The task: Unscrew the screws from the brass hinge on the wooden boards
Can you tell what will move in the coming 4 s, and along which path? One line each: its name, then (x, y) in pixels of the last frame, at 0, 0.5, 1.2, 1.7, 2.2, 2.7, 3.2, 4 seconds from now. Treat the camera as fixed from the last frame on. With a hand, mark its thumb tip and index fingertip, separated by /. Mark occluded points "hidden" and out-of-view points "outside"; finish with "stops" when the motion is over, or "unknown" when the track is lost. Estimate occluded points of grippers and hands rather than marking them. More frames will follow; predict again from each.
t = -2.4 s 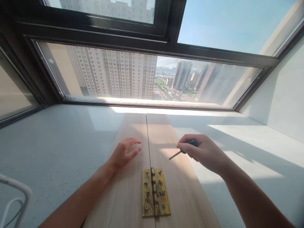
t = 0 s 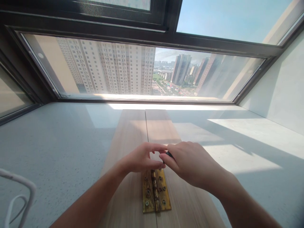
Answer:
black-handled screwdriver: (168, 156) (167, 157) (165, 162) (167, 163) (168, 163) (170, 164) (163, 160) (170, 165)
left hand: (166, 168)/(175, 156) (174, 142)/(180, 138) (185, 161)/(197, 166) (187, 151)/(168, 163) (179, 144)/(171, 163) (187, 152)/(185, 162) (161, 137)/(161, 153) (177, 158)/(186, 160)
right hand: (162, 154)/(169, 163) (162, 156)/(168, 161) (197, 153)/(206, 163) (199, 150)/(205, 162) (196, 152)/(200, 163) (192, 158)/(203, 170) (190, 163)/(202, 173) (190, 164)/(202, 174)

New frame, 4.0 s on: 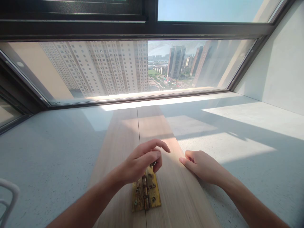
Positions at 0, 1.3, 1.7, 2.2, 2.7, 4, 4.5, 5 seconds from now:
black-handled screwdriver: (153, 163) hidden (153, 152) hidden hidden (152, 157) (153, 159) (152, 159)
left hand: (159, 154)/(169, 156) (163, 139)/(158, 154) (171, 154)/(171, 164) (158, 138)/(151, 159) (158, 132)/(161, 147) unknown
right hand: (182, 158)/(194, 166) (182, 159)/(192, 167) (182, 161)/(193, 167) (181, 160)/(193, 167) (172, 151)/(180, 157) (156, 161)/(163, 161) (158, 159)/(162, 159) unknown

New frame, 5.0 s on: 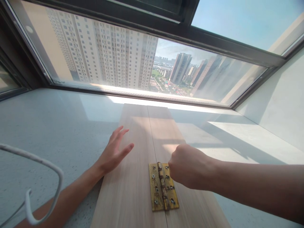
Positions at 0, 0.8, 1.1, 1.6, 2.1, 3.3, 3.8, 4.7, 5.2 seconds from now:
black-handled screwdriver: (173, 165) (172, 166) (172, 166) (171, 166) (162, 164) hidden hidden hidden (193, 161)
left hand: (132, 144)/(129, 130) (131, 143)/(129, 133) (131, 143)/(129, 134) (131, 144)/(130, 135) (130, 143)/(129, 135) stops

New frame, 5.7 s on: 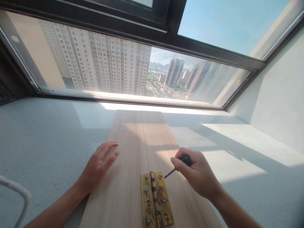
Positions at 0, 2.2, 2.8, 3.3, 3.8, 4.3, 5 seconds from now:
black-handled screwdriver: (180, 165) hidden (171, 168) (169, 171) (167, 173) (168, 164) (165, 166)
right hand: (172, 157)/(178, 167) (155, 179)/(164, 184) (165, 158)/(158, 152) (158, 167)/(155, 173) (167, 161)/(165, 163) (167, 158)/(166, 162) (160, 151)/(167, 176)

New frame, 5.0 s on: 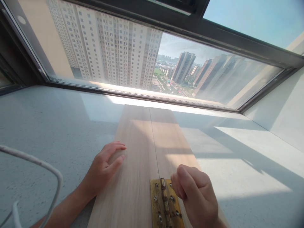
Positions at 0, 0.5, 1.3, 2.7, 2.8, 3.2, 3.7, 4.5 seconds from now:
black-handled screwdriver: (186, 183) (183, 185) hidden (181, 193) (180, 195) (183, 192) (189, 182) hidden
right hand: (180, 163)/(187, 194) (187, 171)/(186, 172) (185, 170)/(195, 192) (174, 179)/(176, 185) (177, 183)/(178, 191) (192, 171)/(194, 197) (189, 165)/(194, 182) (179, 178)/(193, 199)

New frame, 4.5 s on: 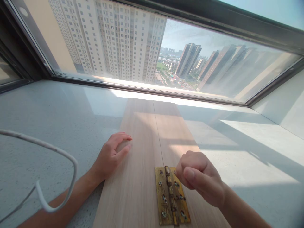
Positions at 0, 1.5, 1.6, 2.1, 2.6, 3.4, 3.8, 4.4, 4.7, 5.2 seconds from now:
black-handled screwdriver: hidden hidden hidden (195, 163) (189, 162) (193, 161) (191, 163) (187, 165) stops
left hand: (129, 145)/(131, 140) (130, 146)/(131, 141) (131, 147)/(132, 141) (136, 141)/(135, 137) (134, 140)/(136, 137) (141, 146)/(143, 143) (141, 147)/(143, 144) (141, 147)/(143, 146) stops
right hand: (186, 163)/(199, 183) (198, 165)/(202, 194) (191, 169)/(201, 197) (188, 149)/(196, 160) (187, 147)/(184, 158) (197, 144)/(194, 160) (181, 147)/(194, 168) (196, 144)/(200, 168) (186, 147)/(196, 165) (196, 147)/(198, 172)

